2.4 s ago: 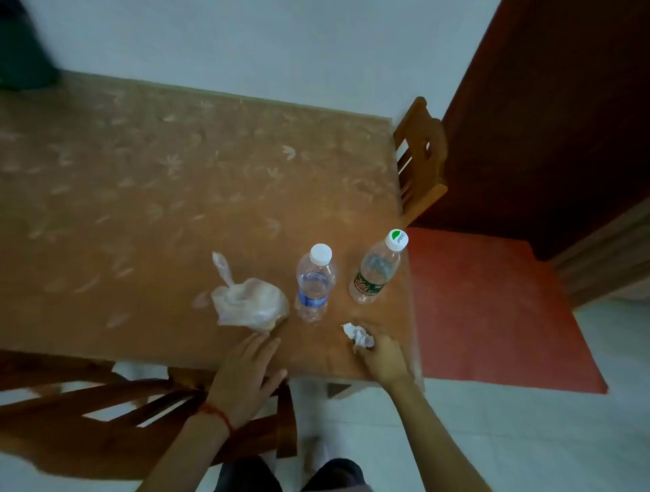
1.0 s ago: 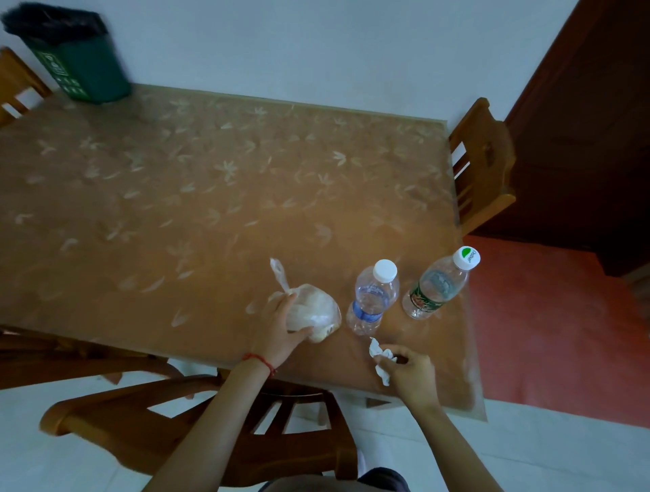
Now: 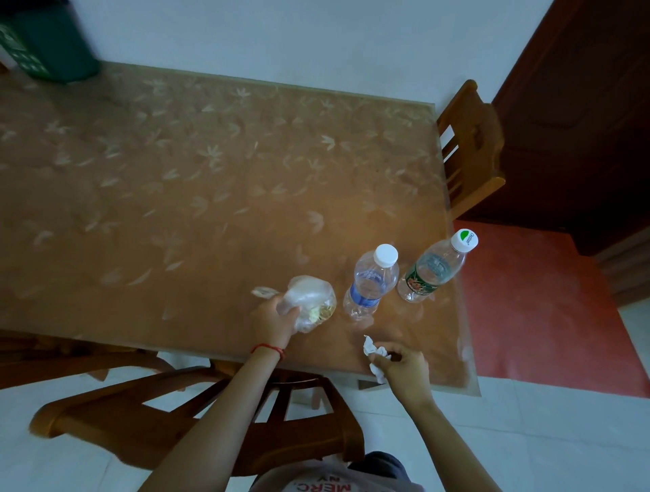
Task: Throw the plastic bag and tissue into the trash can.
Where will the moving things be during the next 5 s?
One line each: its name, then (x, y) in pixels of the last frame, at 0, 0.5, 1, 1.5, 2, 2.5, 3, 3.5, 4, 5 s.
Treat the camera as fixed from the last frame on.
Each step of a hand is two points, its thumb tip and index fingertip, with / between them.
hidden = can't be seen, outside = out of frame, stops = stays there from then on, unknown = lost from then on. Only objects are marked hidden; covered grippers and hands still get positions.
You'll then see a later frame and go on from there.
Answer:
translucent plastic bag with food scraps: (308, 302) (265, 314) (211, 361) outside outside hidden outside outside outside outside
small crumpled white tissue: (375, 357) (345, 351) (323, 347) (223, 431) outside outside outside outside outside outside
left hand: (298, 306)/(291, 301) (266, 312)/(254, 314) (206, 363)/(199, 362) outside outside unknown
right hand: (371, 355)/(371, 354) (341, 350)/(339, 344) (318, 347)/(319, 337) (211, 436)/(212, 423) outside outside outside outside outside outside

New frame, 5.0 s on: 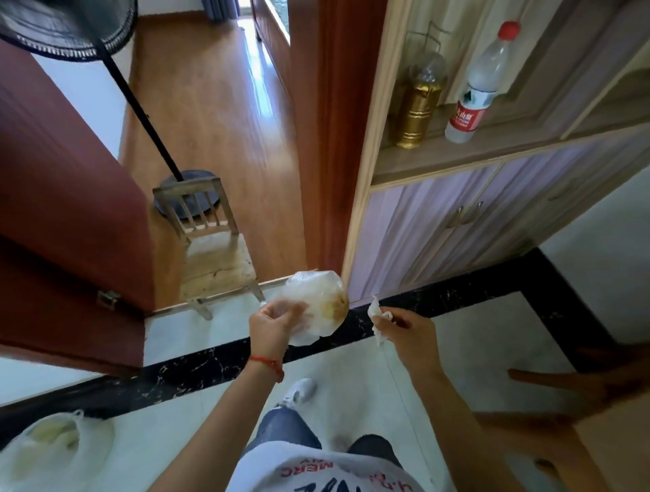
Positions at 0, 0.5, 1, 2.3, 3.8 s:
translucent plastic bag with food scraps: (315, 305) (368, 266) (438, 301) outside outside
small crumpled white tissue: (378, 319) (414, 310) (469, 364) outside outside
left hand: (308, 303)/(302, 301) (362, 261)/(357, 259) (431, 291)/(427, 292) outside outside
right hand: (371, 316)/(374, 321) (411, 307)/(408, 308) (465, 361)/(460, 361) outside outside

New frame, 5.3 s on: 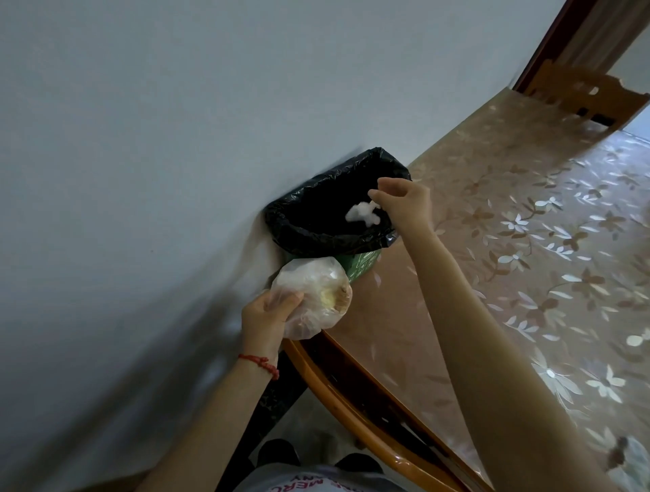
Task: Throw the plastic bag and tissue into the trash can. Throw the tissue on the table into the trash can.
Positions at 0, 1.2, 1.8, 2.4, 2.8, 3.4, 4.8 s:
translucent plastic bag with food scraps: (313, 295) (340, 183) hidden hidden hidden hidden hidden
left hand: (303, 291)/(297, 291) (329, 176)/(330, 174) (338, 290)/(333, 277) (340, 335)/(332, 307) (399, 359)/(389, 328) (580, 481)/(535, 440) outside
right hand: (369, 189)/(377, 180) (372, 319)/(377, 306) (366, 324)/(375, 308) (410, 369)/(428, 351) (486, 423)/(506, 412) outside outside

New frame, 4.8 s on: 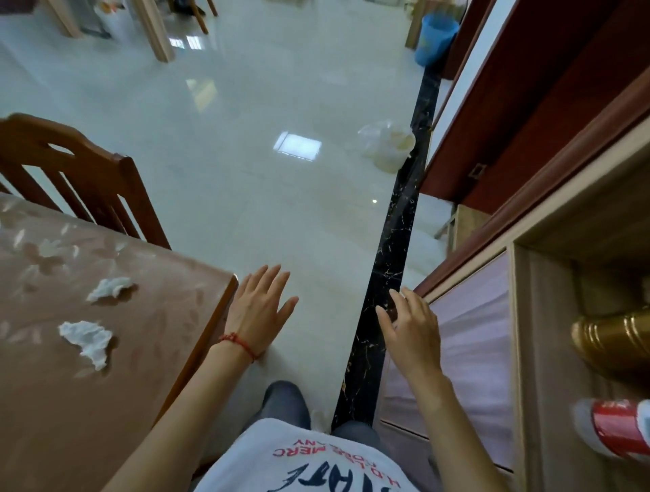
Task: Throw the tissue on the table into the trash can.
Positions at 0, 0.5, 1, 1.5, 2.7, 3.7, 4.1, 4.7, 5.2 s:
small crumpled white tissue: (110, 289) (110, 289) (110, 289) (110, 289) (110, 289) (105, 289) (101, 269) (126, 265) (119, 269)
long crumpled white tissue: (87, 341) (87, 341) (87, 341) (87, 341) (87, 341) (87, 341) (83, 335) (78, 331) (92, 334)
left hand: (295, 295)/(280, 281) (274, 217)/(263, 229) (242, 177)/(233, 197) (208, 197)/(201, 221) (110, 305)/(99, 324) (83, 328)/(62, 351) (93, 323)/(69, 347) (88, 321)/(84, 329) (87, 325)/(88, 333)
right hand: (380, 312)/(393, 295) (351, 224)/(361, 215) (303, 172)/(309, 167) (247, 160)/(244, 159) (131, 254)/(121, 246) (103, 287)/(103, 289) (94, 270)/(93, 272) (118, 264)/(117, 266) (112, 270)/(109, 271)

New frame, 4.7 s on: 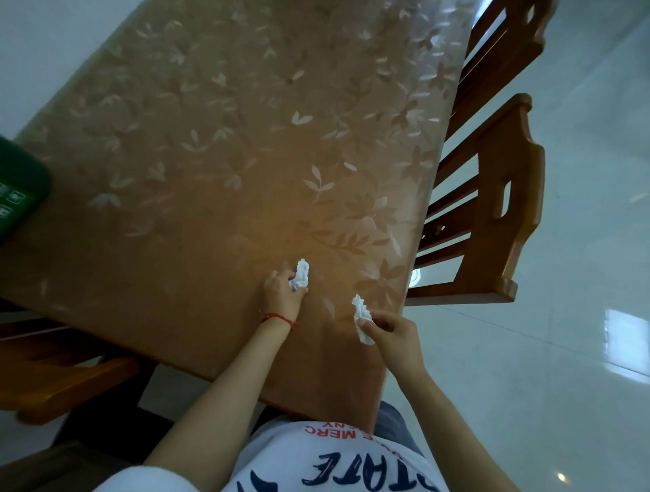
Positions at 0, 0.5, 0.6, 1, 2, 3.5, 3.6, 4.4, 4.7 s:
small crumpled white tissue: (362, 319) (355, 318) (351, 317) (328, 327) outside outside outside outside outside
long crumpled white tissue: (300, 276) (292, 298) (286, 302) (259, 329) outside outside outside outside outside
left hand: (306, 287)/(298, 286) (298, 295)/(287, 306) (292, 297)/(282, 308) (264, 323)/(252, 341) outside outside outside outside outside
right hand: (361, 315)/(360, 309) (351, 315)/(351, 309) (347, 314)/(347, 308) (324, 326)/(323, 325) outside outside outside outside outside

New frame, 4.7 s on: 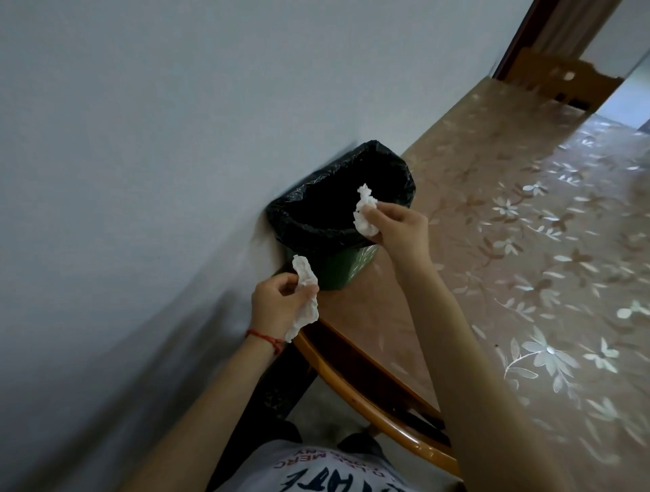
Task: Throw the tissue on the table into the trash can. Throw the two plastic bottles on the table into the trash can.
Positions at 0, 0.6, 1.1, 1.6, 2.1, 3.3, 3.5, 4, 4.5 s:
long crumpled white tissue: (306, 294) (301, 286) (338, 212) hidden hidden hidden hidden hidden hidden
left hand: (317, 281)/(314, 291) (311, 273)/(305, 289) (347, 203)/(340, 216) (342, 192)/(332, 180) (343, 316)/(330, 294) outside outside outside outside
right hand: (362, 207)/(361, 204) (364, 230)/(375, 212) (371, 301)/(382, 283) (370, 309)/(378, 290) (396, 333)/(406, 314) outside outside outside outside

